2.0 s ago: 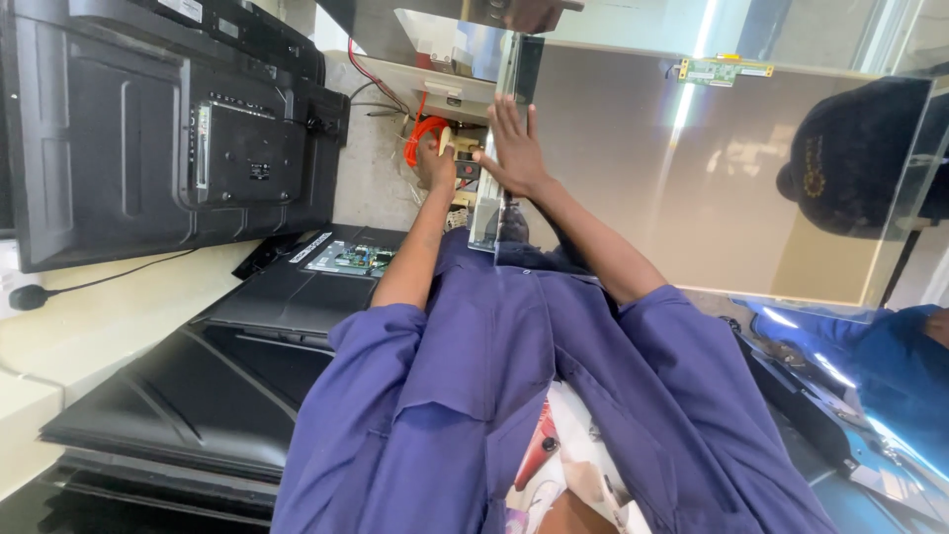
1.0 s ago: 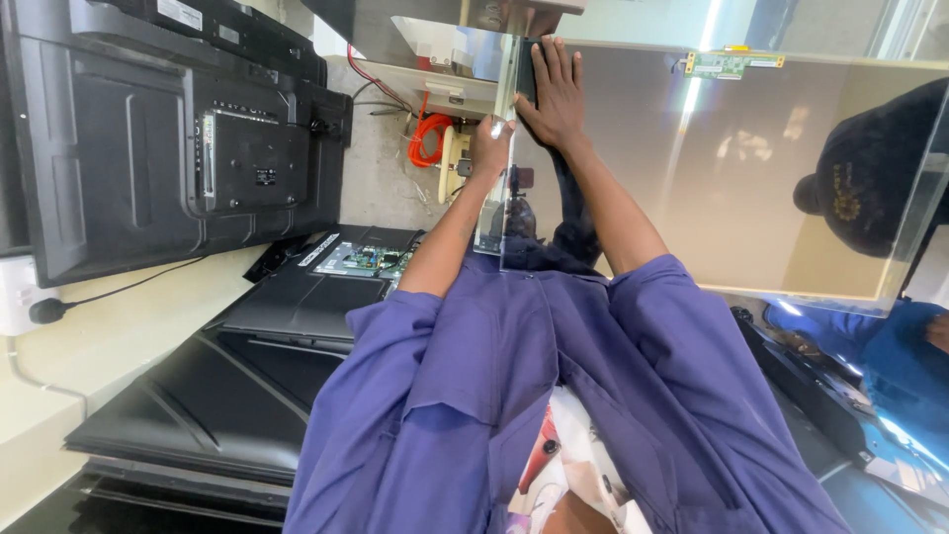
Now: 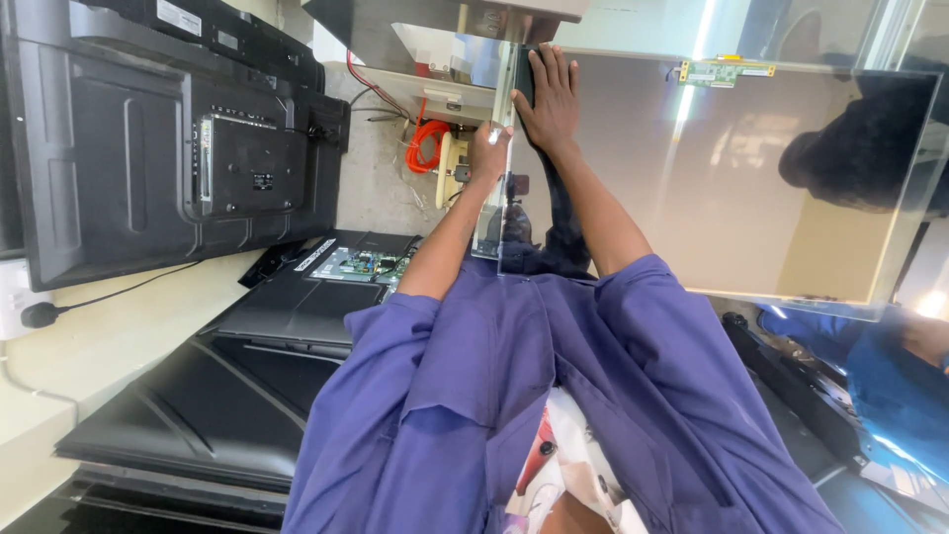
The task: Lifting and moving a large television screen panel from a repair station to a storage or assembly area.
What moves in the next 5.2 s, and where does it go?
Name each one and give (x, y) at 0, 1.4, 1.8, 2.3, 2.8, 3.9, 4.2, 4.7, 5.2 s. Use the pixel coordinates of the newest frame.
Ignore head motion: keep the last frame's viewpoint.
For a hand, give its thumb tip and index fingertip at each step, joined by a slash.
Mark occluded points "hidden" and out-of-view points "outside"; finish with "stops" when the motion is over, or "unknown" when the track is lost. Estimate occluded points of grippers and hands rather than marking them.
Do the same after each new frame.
left hand: (510, 126)/(505, 137) (510, 126)/(505, 136) (509, 126)/(502, 134) (511, 124)/(505, 136) (510, 123)/(504, 132) (510, 123)/(492, 121) (469, 122)/(486, 123) (447, 131)/(448, 162) (515, 132)/(506, 139)
right hand: (511, 86)/(530, 50) (513, 74)/(526, 53) (515, 77)/(526, 52) (516, 80)/(525, 52) (518, 79)/(527, 52) (517, 70)/(526, 55) (464, 153)/(460, 117) (508, 115)/(503, 86) (512, 99)/(524, 55)

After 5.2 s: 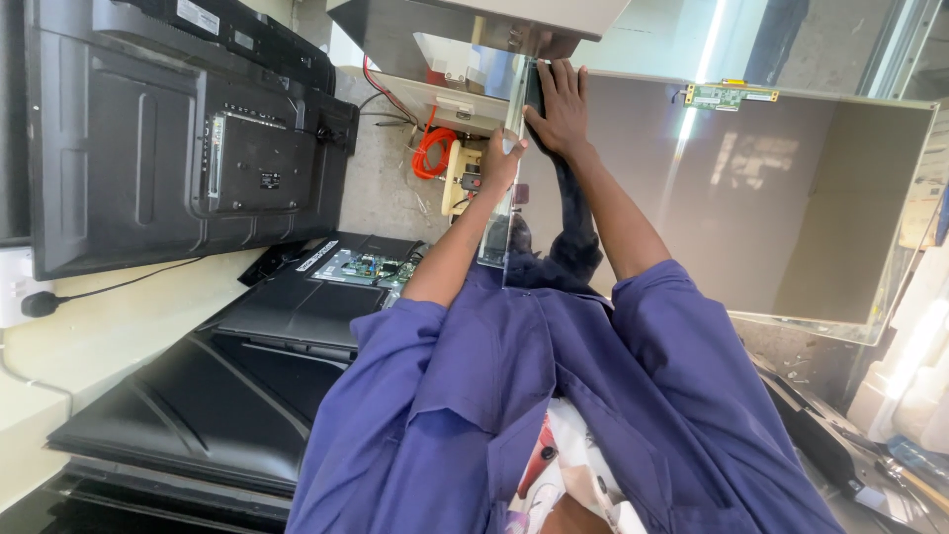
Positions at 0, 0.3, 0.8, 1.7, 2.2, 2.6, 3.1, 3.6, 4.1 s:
right hand: (525, 104)/(538, 61) (524, 94)/(538, 58) (518, 101)/(536, 58) (521, 94)/(537, 60) (525, 91)/(537, 64) (523, 88)/(537, 63) (520, 89)/(537, 63) (524, 85)/(536, 63) (529, 88)/(536, 65)

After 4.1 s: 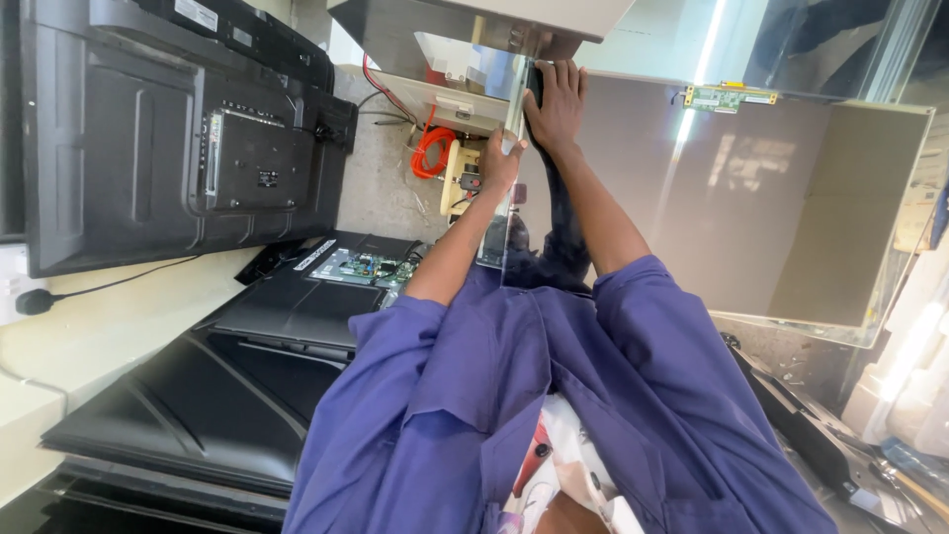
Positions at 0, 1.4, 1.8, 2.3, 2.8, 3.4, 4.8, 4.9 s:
left hand: (524, 139)/(514, 144) (443, 140)/(462, 162) (524, 135)/(515, 144) stops
right hand: (529, 90)/(536, 67) (501, 131)/(496, 99) (523, 102)/(543, 62) (524, 96)/(534, 64) (523, 89)/(532, 65) stops

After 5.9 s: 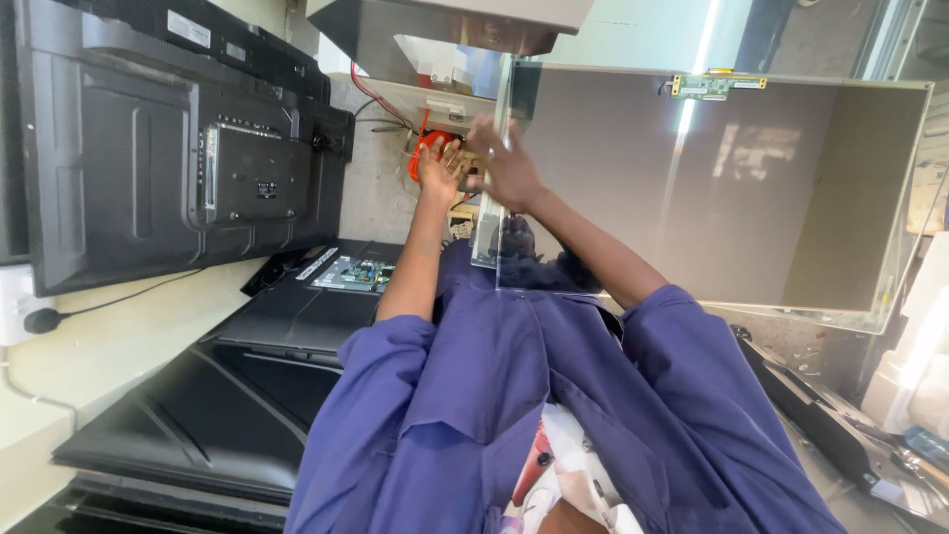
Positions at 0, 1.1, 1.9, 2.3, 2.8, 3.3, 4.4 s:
large LCD television screen panel: (698, 188) (692, 183) (692, 183) (690, 181) (702, 189) (727, 197) (711, 173)
left hand: (421, 142)/(442, 137) (503, 135)/(496, 130) (502, 137)/(498, 141) (501, 135)/(497, 142) (504, 129)/(499, 128) (517, 126)/(510, 133) (514, 129)/(509, 136)
right hand: (459, 181)/(461, 127) (496, 99)/(514, 66) (496, 89)/(513, 57) (499, 88)/(517, 67) (500, 86)/(513, 58) (514, 70)/(533, 43) (510, 68)/(540, 50)

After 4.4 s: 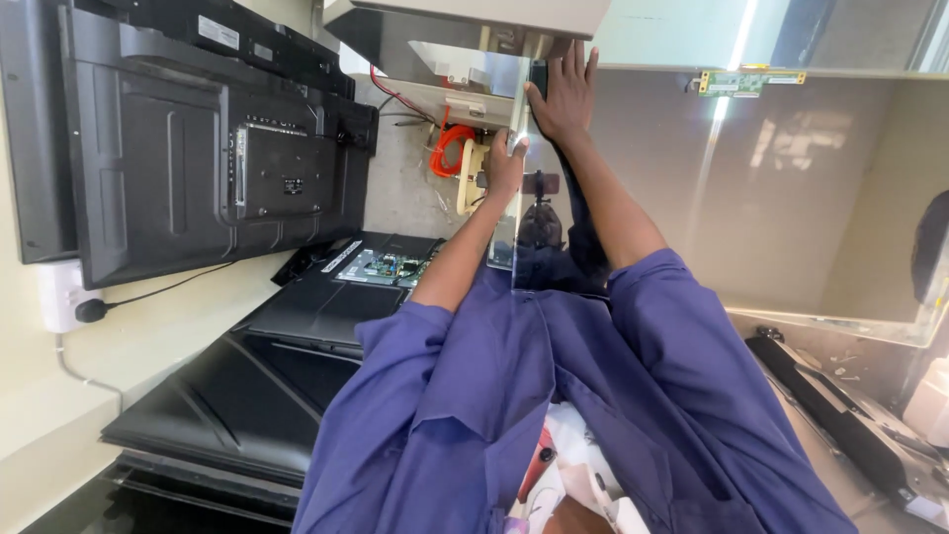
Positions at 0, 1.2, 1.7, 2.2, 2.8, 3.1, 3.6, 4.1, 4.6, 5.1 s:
large LCD television screen panel: (730, 190) (727, 190) (730, 191) (730, 189) (732, 188) (733, 193) (733, 193) (728, 190) (720, 183) (748, 196)
left hand: (525, 138)/(520, 145) (525, 141)/(520, 147) (526, 139)/(520, 147) (526, 139)/(521, 146) (521, 128)/(518, 123) (459, 140)/(489, 131) (458, 146)/(469, 153) (532, 132)/(516, 121) (525, 128)/(514, 123) (533, 126)/(523, 116)
right hand: (520, 78)/(552, 56) (527, 85)/(547, 42) (532, 82)/(551, 43) (532, 75)/(550, 64) (535, 69)/(557, 41) (501, 147)/(498, 107) (487, 209)/(467, 177) (523, 104)/(541, 55) (524, 73)/(537, 57) (538, 57)/(547, 46)

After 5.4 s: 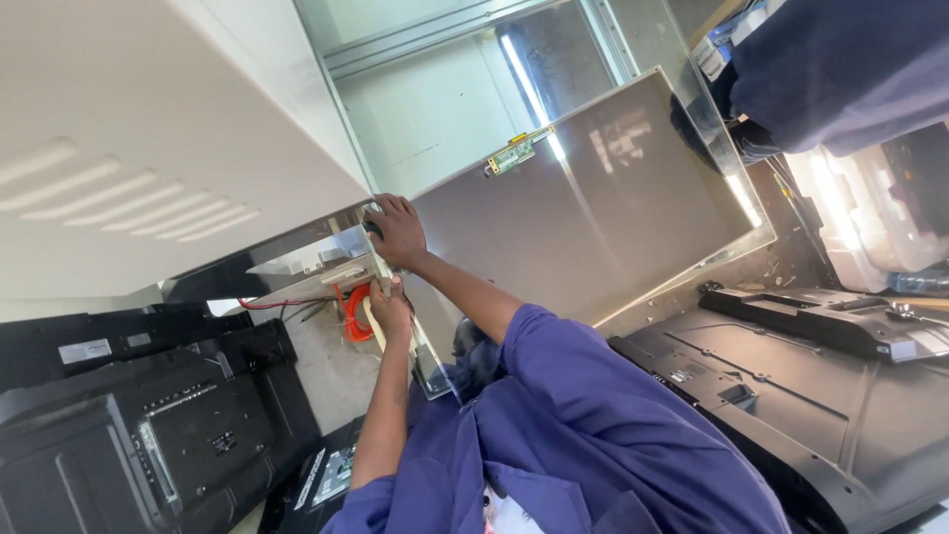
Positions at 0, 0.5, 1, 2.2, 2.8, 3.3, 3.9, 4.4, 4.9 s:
large LCD television screen panel: (571, 239) (586, 238) (577, 234) (544, 226) (545, 226) (546, 224) (546, 224) (551, 216) (547, 214)
left hand: (396, 277)/(388, 275) (396, 274)/(384, 270) (395, 280)/(385, 276) (394, 275)/(393, 282) (397, 272)/(396, 278) (367, 280)/(378, 273) (362, 301)/(365, 306) (404, 260)/(400, 268) (400, 259)/(400, 270)
right hand: (366, 233)/(366, 220) (369, 229)/(369, 221) (366, 235)/(367, 222) (364, 231)/(375, 225) (360, 227)/(377, 226) (368, 314)/(347, 290) (361, 276)/(343, 252) (371, 230)/(389, 217) (362, 216)/(373, 203)

